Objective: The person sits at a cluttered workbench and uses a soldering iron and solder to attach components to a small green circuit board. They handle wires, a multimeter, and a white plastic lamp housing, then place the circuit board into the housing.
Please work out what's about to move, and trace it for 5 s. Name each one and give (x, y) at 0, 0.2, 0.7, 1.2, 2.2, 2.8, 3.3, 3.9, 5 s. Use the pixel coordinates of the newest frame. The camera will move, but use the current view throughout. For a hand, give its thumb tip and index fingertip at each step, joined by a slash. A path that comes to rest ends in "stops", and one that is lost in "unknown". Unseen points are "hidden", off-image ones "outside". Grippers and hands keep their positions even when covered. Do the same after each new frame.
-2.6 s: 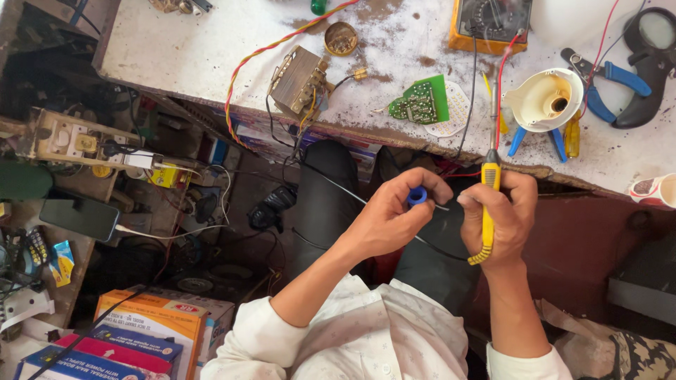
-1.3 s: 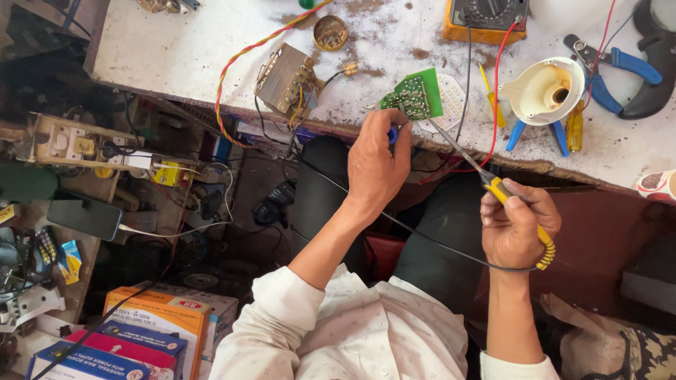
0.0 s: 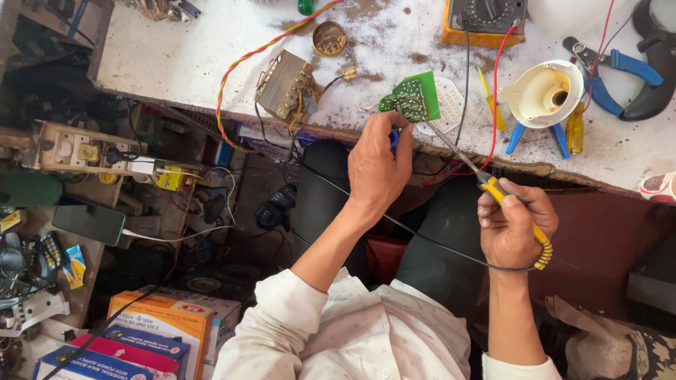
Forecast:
yellow soldering iron: (494, 190) (497, 191) (494, 192) (493, 191) (494, 183) (497, 183) (499, 179) (499, 177) (475, 173)
blue solder wire tube: (393, 137) (393, 137) (398, 135) (399, 135) (398, 131) (393, 130) (397, 127) (397, 127) (404, 195)
left hand: (411, 128)/(401, 121) (410, 129)/(401, 121) (415, 126)/(405, 120) (415, 126)/(405, 119) (414, 123)/(405, 117) (409, 122)/(400, 115) (412, 120)/(402, 113) (413, 119)/(402, 112) (413, 203)/(423, 186)
right hand: (511, 200)/(507, 187) (513, 202)/(508, 189) (508, 201)/(506, 187) (508, 201)/(505, 188) (509, 192)/(506, 182) (512, 190)/(508, 183) (519, 185)/(511, 177) (518, 183)/(512, 175) (439, 189)/(448, 185)

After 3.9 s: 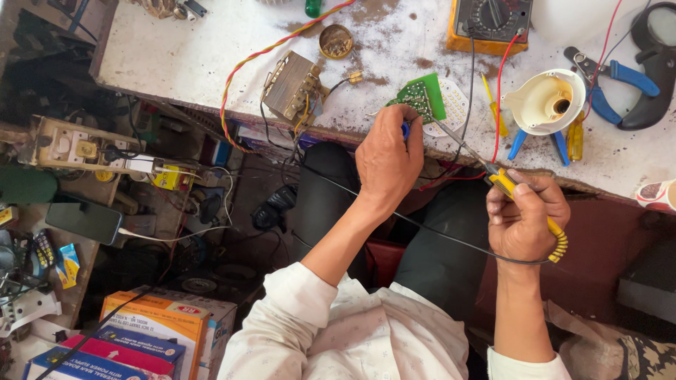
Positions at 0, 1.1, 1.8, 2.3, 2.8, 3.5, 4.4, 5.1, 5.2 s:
yellow soldering iron: (504, 182) (482, 177) (532, 184) (500, 186) (497, 180) (496, 178) (498, 167) stops
blue solder wire tube: (405, 129) (410, 198) (374, 150) (387, 138) (387, 135) (387, 132) (381, 123) stops
left hand: (420, 121)/(410, 114) (420, 205)/(430, 189) (395, 138)/(385, 134) (406, 126)/(395, 122) (405, 123)/(394, 121) (405, 121)/(394, 120) (399, 109)/(387, 108) (401, 106)/(390, 105) unknown
right hand: (523, 187)/(517, 180) (445, 192)/(454, 188) (533, 207)/(538, 182) (521, 196)/(515, 189) (517, 186)/(509, 180) (514, 185)/(509, 179) (514, 175)/(510, 168) (511, 172)/(506, 165) (509, 174)/(506, 166)

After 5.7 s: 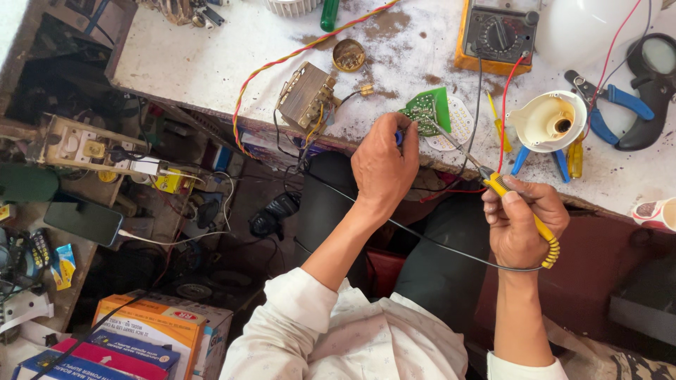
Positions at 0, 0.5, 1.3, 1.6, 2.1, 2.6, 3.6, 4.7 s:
yellow soldering iron: (496, 185) (504, 186) (506, 187) (515, 187) (435, 132) (198, 68) (174, 40) (174, 40)
blue solder wire tube: (398, 137) (396, 138) (390, 138) (388, 148) (342, 232) (200, 216) (264, 140) (242, 39)
small green circuit board: (427, 113) (427, 113) (427, 113) (427, 113) (427, 113) (427, 113) (427, 113) (451, 120)
left hand: (416, 125)/(406, 124) (414, 126)/(404, 125) (407, 126)/(397, 124) (410, 137)/(399, 136) (355, 232)/(355, 234) (194, 213)/(187, 198) (260, 140)/(244, 124) (392, 176)/(392, 170)
right hand: (511, 195)/(509, 187) (518, 196)/(515, 188) (523, 200)/(519, 191) (532, 199)/(529, 191) (435, 151)/(440, 141) (168, 86)/(161, 60) (390, 181)/(386, 171) (477, 129)/(477, 126)

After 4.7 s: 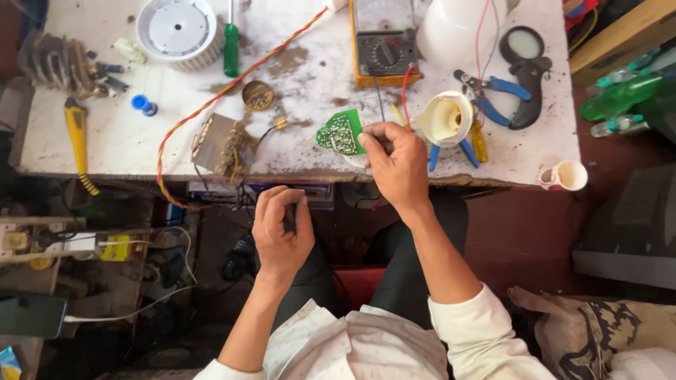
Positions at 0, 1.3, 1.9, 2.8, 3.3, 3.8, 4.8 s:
yellow soldering iron: (75, 121) (75, 121) (75, 125) (447, 214) (418, 211) (411, 208) (411, 207)
small green circuit board: (342, 134) (336, 126) (328, 126) (328, 126) (345, 124) (348, 128) (346, 138)
left hand: (302, 196)/(299, 192) (321, 160)/(312, 162) (71, 159)/(60, 162) (358, 187)/(345, 144) (342, 169)/(357, 137) (342, 162)/(357, 138) (347, 171)/(359, 140)
right hand: (365, 136)/(366, 133) (358, 125)/(359, 126) (362, 151)/(366, 146) (468, 215)/(462, 215) (423, 213)/(423, 198) (416, 209)/(414, 197) (416, 209)/(414, 197)

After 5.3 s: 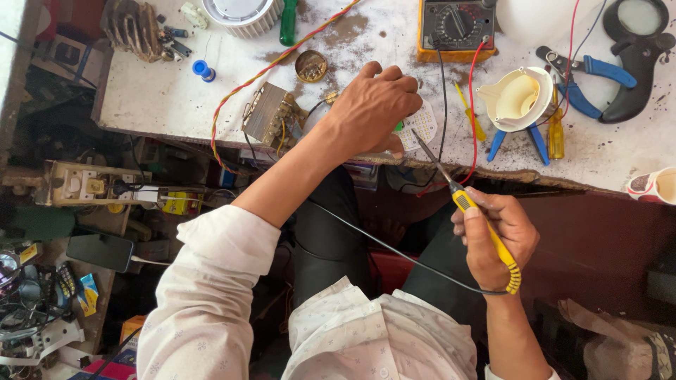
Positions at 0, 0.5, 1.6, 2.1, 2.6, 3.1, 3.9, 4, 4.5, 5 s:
yellow soldering iron: (464, 202) (455, 196) (450, 198) (453, 193) (450, 198) (455, 193) (469, 202) (478, 204) (286, 177) (126, 114)
small green circuit board: (397, 123) (397, 124) (395, 126) (395, 126) (395, 125) (395, 126) (400, 124) (399, 119) (305, 119) hidden
left hand: (395, 154)/(407, 113) (396, 156)/(409, 112) (394, 149)/(406, 109) (395, 153)/(404, 109) (395, 154)/(404, 111) (395, 155)/(403, 110) (399, 153)/(413, 101) (398, 153)/(420, 93) (316, 225)/(298, 189) (140, 132)/(129, 126)
right hand: (472, 207)/(471, 194) (461, 202)/(460, 189) (455, 203)/(455, 190) (457, 199)/(456, 185) (455, 202)/(456, 188) (457, 198)/(456, 184) (475, 207)/(476, 193) (485, 208)/(486, 193) (305, 206)/(314, 166) (313, 233)/(308, 229)

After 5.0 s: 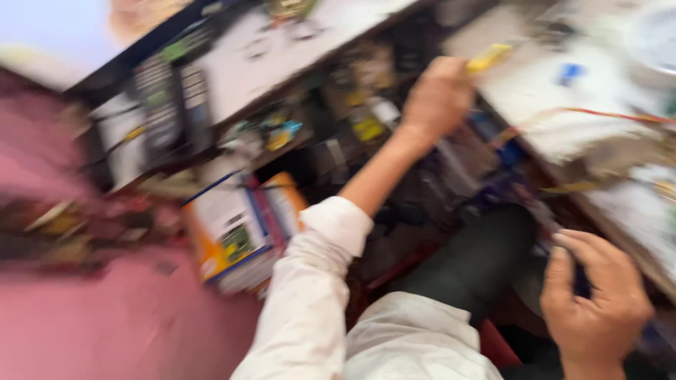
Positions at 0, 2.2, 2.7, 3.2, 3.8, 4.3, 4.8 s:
yellow soldering iron: (486, 60) (456, 51) stops
small green circuit board: hidden hidden (618, 296) (611, 300) (618, 307) (610, 303) (610, 312)
left hand: (470, 77)/(465, 67) (593, 225)/(592, 229) (600, 246)/(601, 245) (595, 249)/(594, 257) (606, 257)/(598, 257) (591, 254)/(590, 260) (584, 264)/(582, 265)

